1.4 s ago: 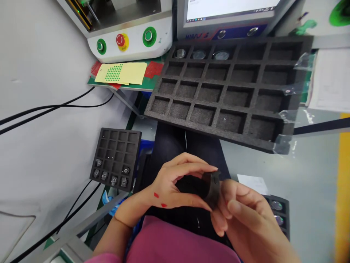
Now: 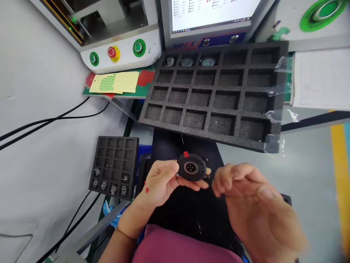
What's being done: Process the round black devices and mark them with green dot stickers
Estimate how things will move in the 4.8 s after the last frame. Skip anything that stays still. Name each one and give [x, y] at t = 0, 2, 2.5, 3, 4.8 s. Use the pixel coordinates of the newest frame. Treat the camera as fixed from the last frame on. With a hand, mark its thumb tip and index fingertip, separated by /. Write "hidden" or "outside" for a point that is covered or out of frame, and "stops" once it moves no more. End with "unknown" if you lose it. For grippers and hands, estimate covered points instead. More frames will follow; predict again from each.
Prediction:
round black smartwatch: [191, 167] hidden hidden [198, 183] [172, 85]

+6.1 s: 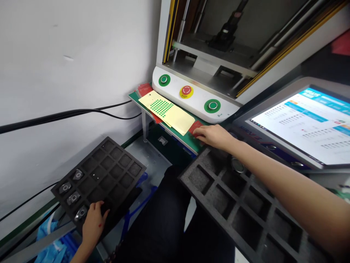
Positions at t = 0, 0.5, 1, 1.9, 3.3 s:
left hand: [107, 207]/[104, 203] [106, 208]/[106, 204] [136, 216]/[132, 211] unknown
right hand: [197, 136]/[195, 137] [192, 135]/[195, 133] [278, 205]/[279, 214] unknown

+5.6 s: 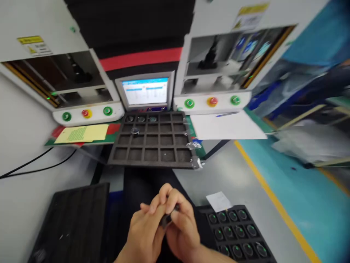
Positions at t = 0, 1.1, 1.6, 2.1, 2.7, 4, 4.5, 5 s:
round black smartwatch: [135, 131] [135, 131] [135, 131] [135, 131] hidden [132, 119] stops
round black smartwatch: [167, 217] [160, 209] [164, 156] [185, 146] [151, 139] [159, 121] stops
round black smartwatch: hidden hidden hidden hidden hidden [198, 72] [198, 71] [170, 100]
left hand: [162, 223]/[172, 212] [152, 204]/[168, 223] [160, 142]/[169, 168] [176, 129]/[187, 157] [128, 137]/[138, 128] [133, 122]/[135, 118] [115, 126]/[115, 123] unknown
right hand: [173, 214]/[167, 220] [158, 220]/[159, 196] [166, 166]/[174, 142] [182, 152]/[195, 134] [149, 143]/[155, 134] [198, 72]/[201, 73] [198, 61]/[200, 62] [170, 100]/[171, 96]

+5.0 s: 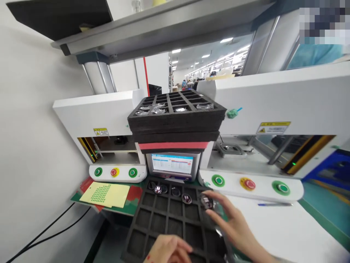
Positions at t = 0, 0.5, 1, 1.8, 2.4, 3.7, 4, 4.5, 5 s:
round black smartwatch: [207, 202] outside outside outside outside outside outside outside [155, 227]
right hand: [209, 206]/[207, 193] outside/[172, 254] outside outside outside outside outside outside unknown

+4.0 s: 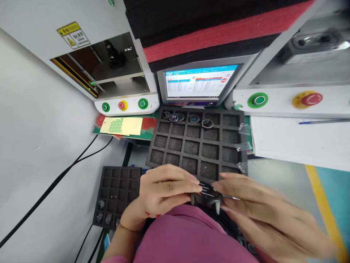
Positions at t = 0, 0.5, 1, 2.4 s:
round black smartwatch: [207, 194] [204, 187] [175, 153] [200, 161]
left hand: [195, 195]/[203, 191] [194, 193]/[204, 183] [176, 160]/[175, 153] [211, 166]/[197, 160]
right hand: [220, 201]/[221, 202] [219, 191]/[226, 197] unknown

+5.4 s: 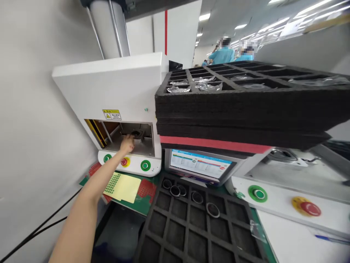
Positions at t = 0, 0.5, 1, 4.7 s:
round black smartwatch: [136, 134] [139, 134] [177, 216] hidden
left hand: [140, 141]/[138, 137] [140, 134]/[139, 131] [166, 215]/[176, 208] unknown

